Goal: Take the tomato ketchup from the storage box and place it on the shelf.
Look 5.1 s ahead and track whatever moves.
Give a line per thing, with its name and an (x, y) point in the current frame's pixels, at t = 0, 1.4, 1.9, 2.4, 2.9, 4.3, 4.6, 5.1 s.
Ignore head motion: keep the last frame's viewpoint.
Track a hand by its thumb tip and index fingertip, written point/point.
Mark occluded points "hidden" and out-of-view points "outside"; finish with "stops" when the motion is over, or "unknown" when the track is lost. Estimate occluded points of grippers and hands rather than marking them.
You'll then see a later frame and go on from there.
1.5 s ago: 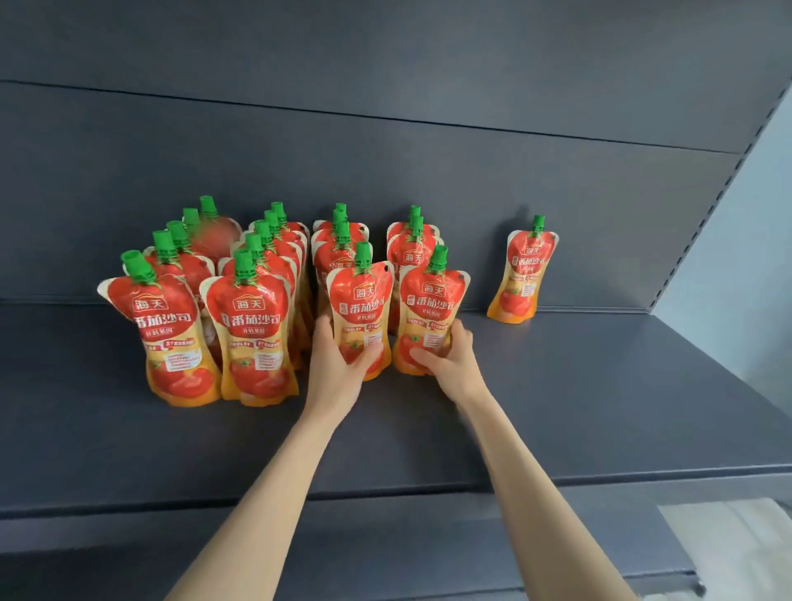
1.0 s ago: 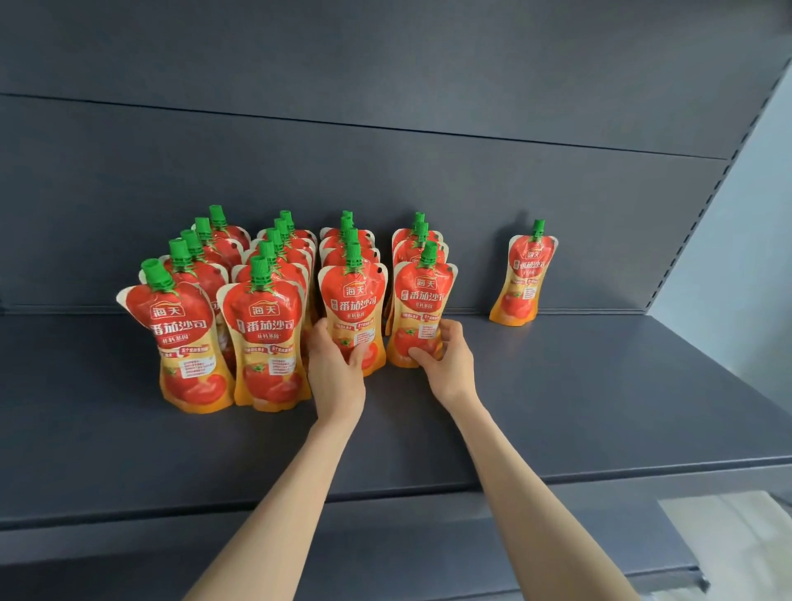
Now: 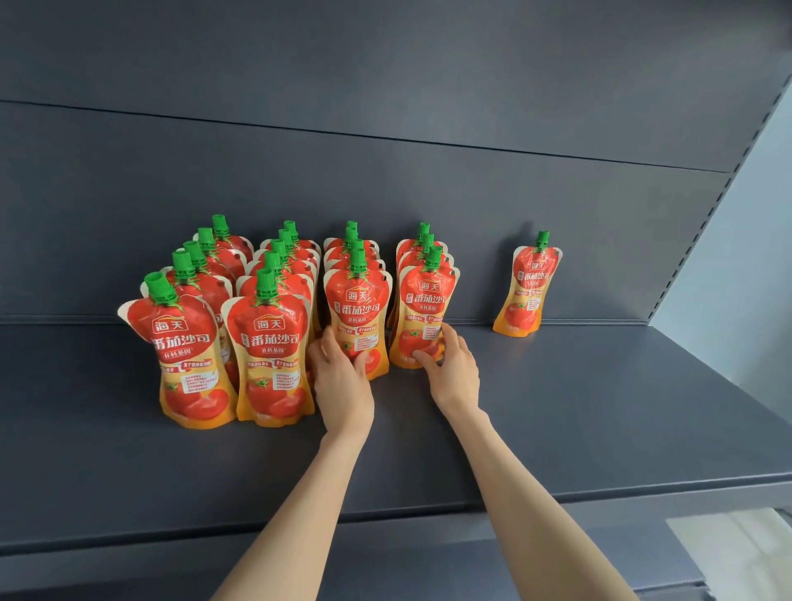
red ketchup pouch with green cap: (359, 312) hidden hidden hidden hidden hidden hidden (356, 289)
red ketchup pouch with green cap: (423, 310) hidden hidden hidden hidden hidden hidden (424, 284)
left hand: (364, 349)/(329, 327) outside outside outside outside outside outside outside
right hand: (415, 347)/(437, 322) outside outside outside outside outside outside outside

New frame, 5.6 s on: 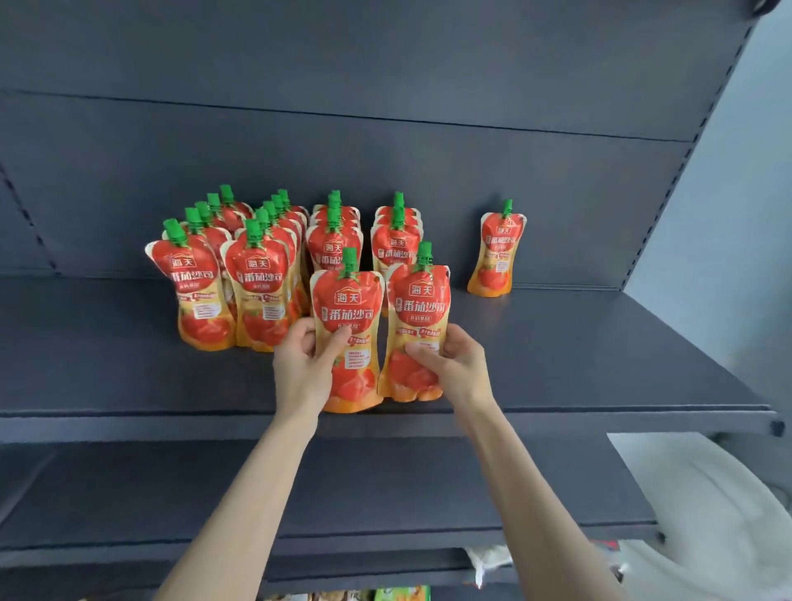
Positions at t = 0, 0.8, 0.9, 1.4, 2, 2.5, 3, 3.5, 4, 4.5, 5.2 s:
red ketchup pouch with green cap: (348, 335) (329, 293) stops
red ketchup pouch with green cap: (417, 328) (394, 290) (394, 290) (395, 280) (395, 277) (397, 263) stops
left hand: (349, 324)/(338, 329) (337, 318)/(310, 299) (335, 318)/(308, 305) (333, 317)/(305, 302) (332, 321)/(303, 302) (438, 370)/(434, 354) outside outside outside outside outside
right hand: (408, 345)/(416, 333) (382, 322)/(396, 304) (384, 322)/(403, 304) (387, 309)/(409, 293) (392, 309)/(413, 294) (502, 379)/(501, 369) outside outside outside outside outside

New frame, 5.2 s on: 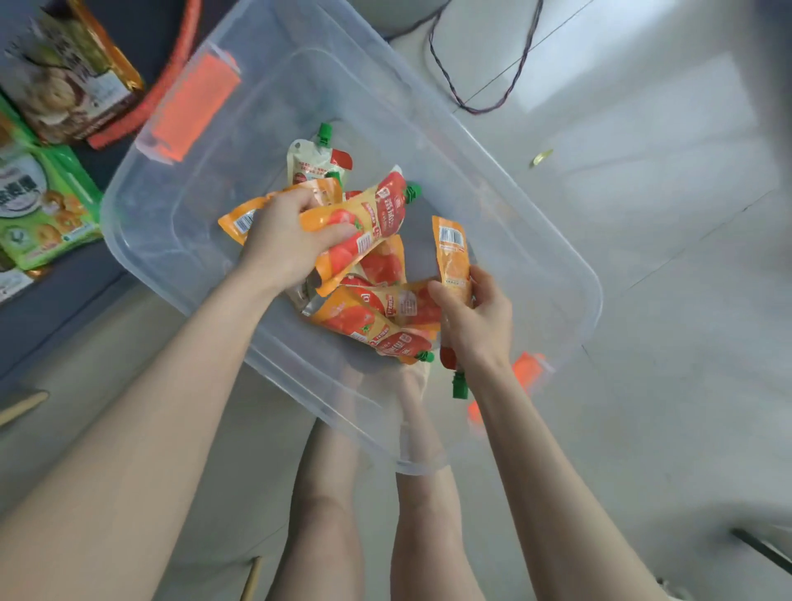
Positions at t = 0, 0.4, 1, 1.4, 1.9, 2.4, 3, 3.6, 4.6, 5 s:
red ketchup pouch with green cap: (361, 226) (271, 270) hidden hidden hidden hidden hidden hidden hidden hidden
red ketchup pouch with green cap: (454, 297) (412, 320) hidden hidden hidden hidden hidden hidden hidden hidden
left hand: (357, 226)/(325, 228) (281, 354)/(257, 286) unknown
right hand: (429, 281)/(447, 269) (397, 322)/(369, 298) unknown

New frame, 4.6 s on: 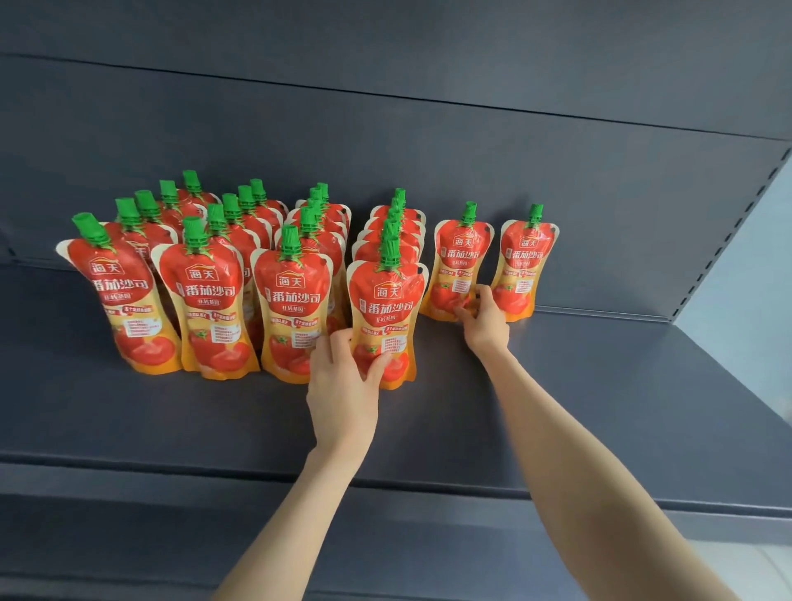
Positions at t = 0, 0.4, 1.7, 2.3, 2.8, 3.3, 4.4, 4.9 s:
left hand: (390, 350)/(354, 338) (389, 355)/(352, 334) outside outside outside outside outside outside
right hand: (457, 301)/(470, 289) (459, 305)/(478, 287) outside outside outside outside outside outside

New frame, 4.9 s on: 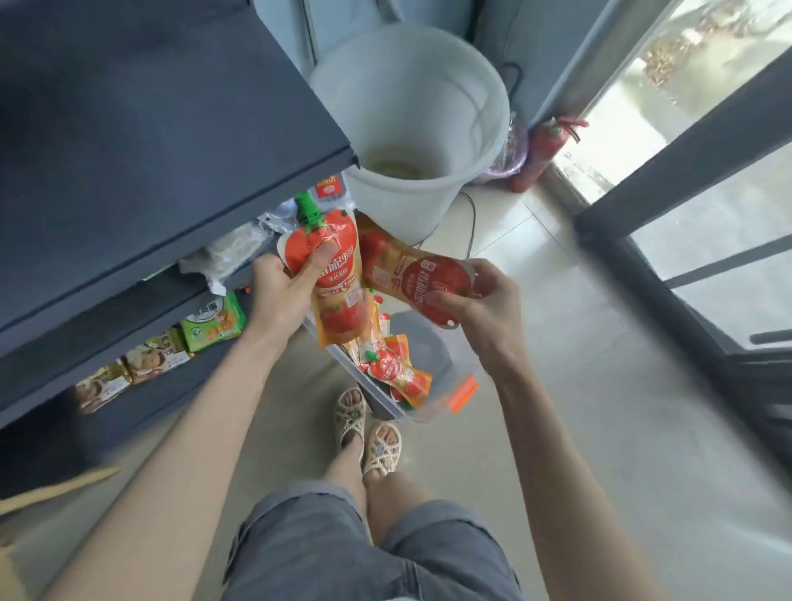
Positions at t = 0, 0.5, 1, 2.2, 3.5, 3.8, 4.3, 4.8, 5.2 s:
red ketchup pouch with green cap: (332, 275) (29, 203) outside outside outside outside outside stops
red ketchup pouch with green cap: (412, 273) (172, 147) outside outside outside outside outside stops
left hand: (337, 243)/(336, 253) outside unknown
right hand: (428, 300)/(441, 273) (77, 7)/outside unknown

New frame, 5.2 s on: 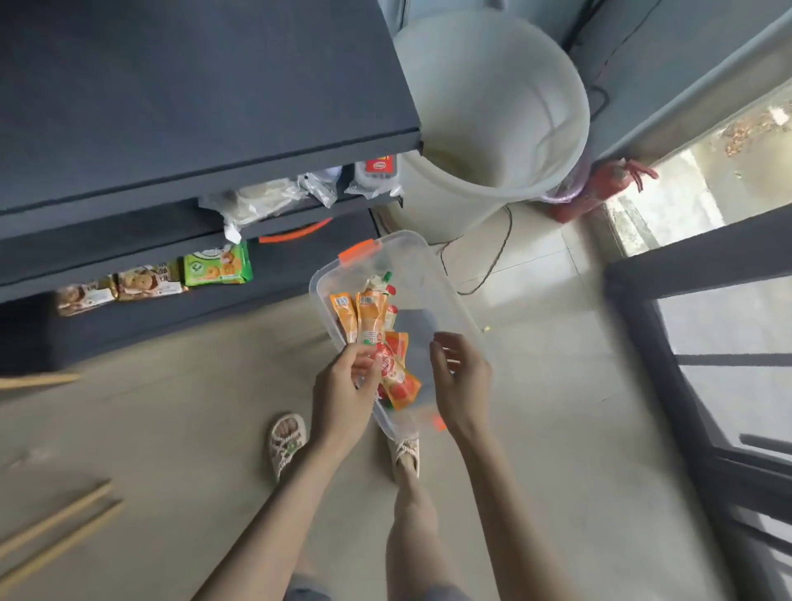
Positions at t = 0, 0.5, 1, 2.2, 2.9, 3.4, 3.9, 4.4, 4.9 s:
red ketchup pouch with green cap: (395, 347) (395, 347) (395, 347) (386, 359) (194, 344) outside hidden hidden outside
red ketchup pouch with green cap: (392, 374) (392, 374) (398, 364) (447, 359) (340, 327) hidden hidden hidden hidden
left hand: (377, 361)/(378, 353) (392, 361)/(399, 367) (385, 356)/(389, 364) (401, 351)/(403, 354) (84, 466)/(109, 385) unknown
right hand: (435, 341)/(430, 336) (421, 359)/(417, 362) (392, 363)/(403, 370) (442, 360)/(436, 359) (311, 340)/(309, 319) unknown

